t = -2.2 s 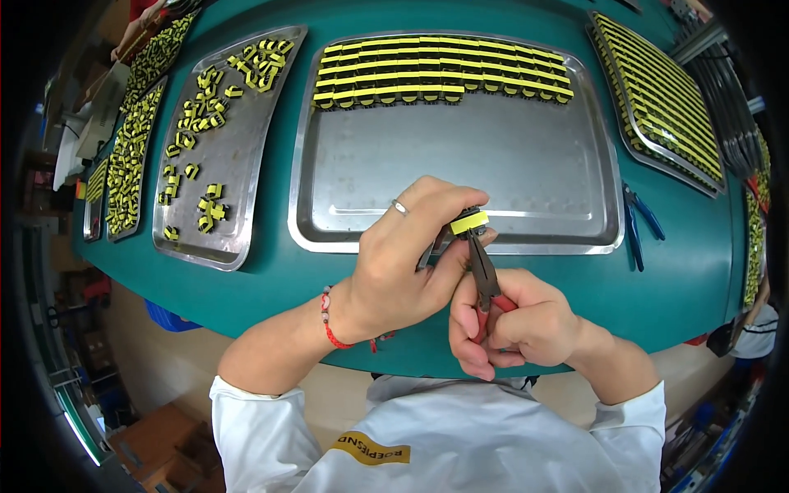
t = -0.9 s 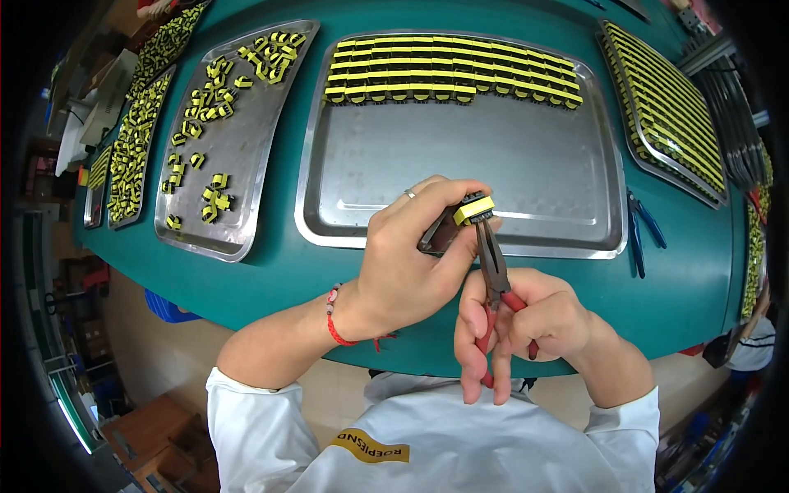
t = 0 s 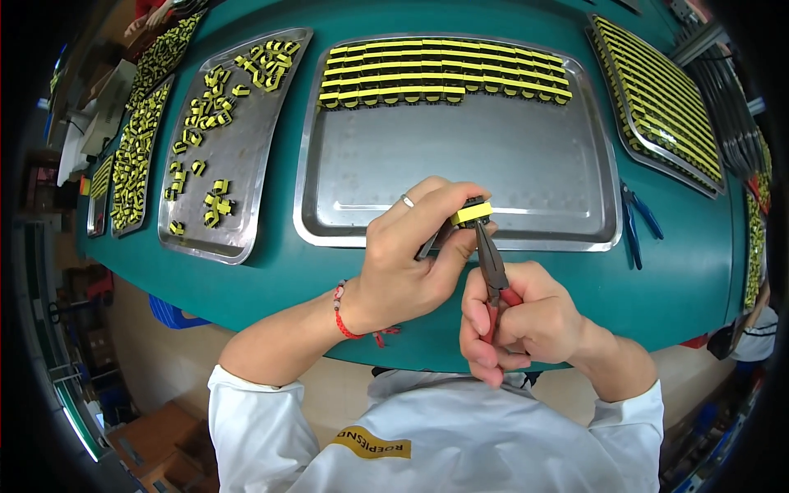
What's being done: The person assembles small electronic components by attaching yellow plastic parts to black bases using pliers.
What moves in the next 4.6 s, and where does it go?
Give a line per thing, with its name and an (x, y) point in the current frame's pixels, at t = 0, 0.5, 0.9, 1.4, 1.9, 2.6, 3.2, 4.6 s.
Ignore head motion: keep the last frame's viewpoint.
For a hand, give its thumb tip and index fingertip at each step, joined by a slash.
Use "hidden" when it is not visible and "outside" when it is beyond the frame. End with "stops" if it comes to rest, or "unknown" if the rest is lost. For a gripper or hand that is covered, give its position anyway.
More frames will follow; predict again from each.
red-handled needle-nose pliers: (494, 279) (487, 272) (490, 271) (492, 266) (491, 266) (495, 281) (494, 280) (524, 259)
small yellow and black component: (472, 213) (462, 206) (462, 206) (466, 211) (464, 212) (471, 222) (465, 209) (483, 227)
dark flat square plate: (434, 240) (421, 231) (422, 231) (427, 236) (426, 234) (429, 246) (420, 232) (437, 245)
left hand: (465, 225)/(480, 194) (452, 219)/(462, 186) (450, 220)/(464, 188) (451, 223)/(472, 193) (450, 223)/(471, 194) (463, 233)/(480, 203) (464, 227)/(468, 188) (487, 236)/(494, 207)
right hand: (507, 342)/(476, 321) (513, 340)/(468, 323) (513, 337)/(473, 319) (515, 335)/(471, 313) (515, 334)/(476, 312) (512, 348)/(479, 328) (527, 348)/(472, 331) (481, 246)/(502, 212)

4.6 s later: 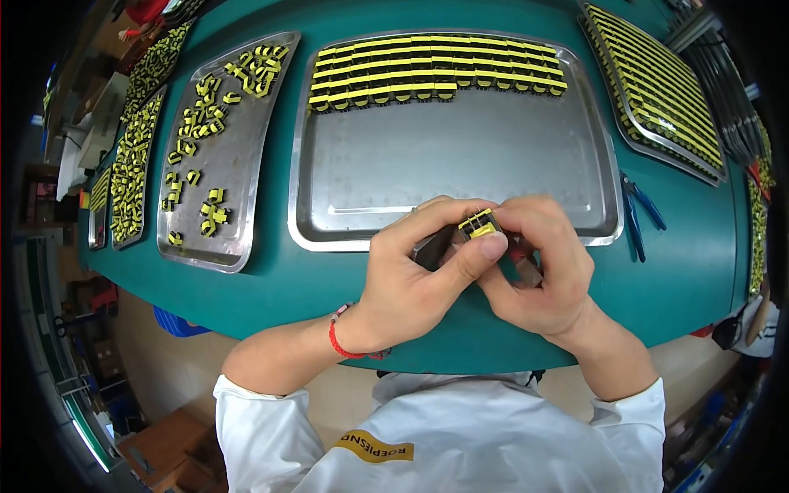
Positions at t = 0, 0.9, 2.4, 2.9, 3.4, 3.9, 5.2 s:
red-handled needle-nose pliers: (523, 259) (529, 276) (522, 245) (529, 249) (527, 258) (530, 261) (477, 93)
small yellow and black component: (480, 227) (460, 258) (425, 227) hidden hidden hidden (481, 113)
dark flat square plate: (433, 248) (443, 234) (414, 212) (471, 272) (462, 271) (457, 267) hidden
left hand: (484, 237)/(490, 206) (378, 241)/(502, 197) (455, 214)/(460, 163) (497, 279)/(512, 177) (509, 291)/(470, 156) (496, 285)/(469, 161) (242, 124)/(240, 116)
right hand: (478, 247)/(498, 212) (465, 281)/(473, 229) (466, 267)/(467, 222) (471, 268)/(473, 225) (472, 277)/(473, 244) (470, 283)/(474, 238) (486, 118)/(495, 109)

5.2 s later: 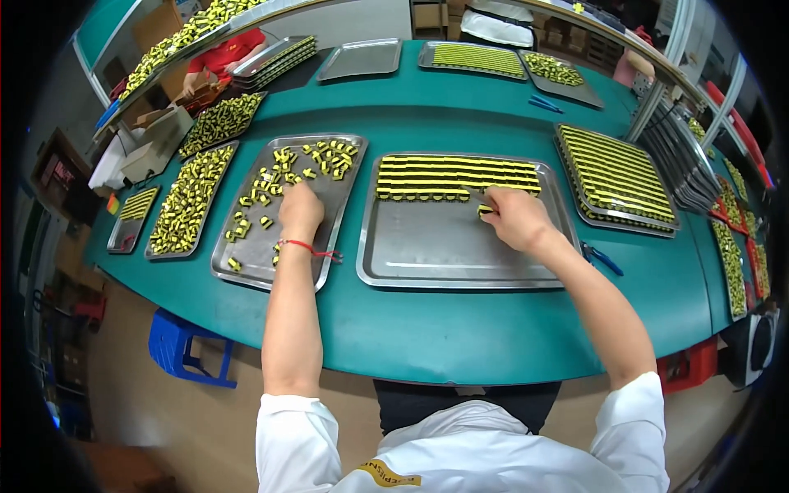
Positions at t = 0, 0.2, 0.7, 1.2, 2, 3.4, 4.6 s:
red-handled needle-nose pliers: (483, 198) (479, 190) (626, 215) hidden hidden hidden (739, 348)
small yellow and black component: hidden hidden (427, 243) (448, 258) stops
left hand: (309, 197)/(306, 191) (316, 196)/(311, 187) (428, 251)/(428, 228) (563, 348)/(481, 162) unknown
right hand: (489, 215)/(495, 209) (483, 205)/(490, 200) (583, 226)/(576, 197) (695, 295)/(695, 248) unknown

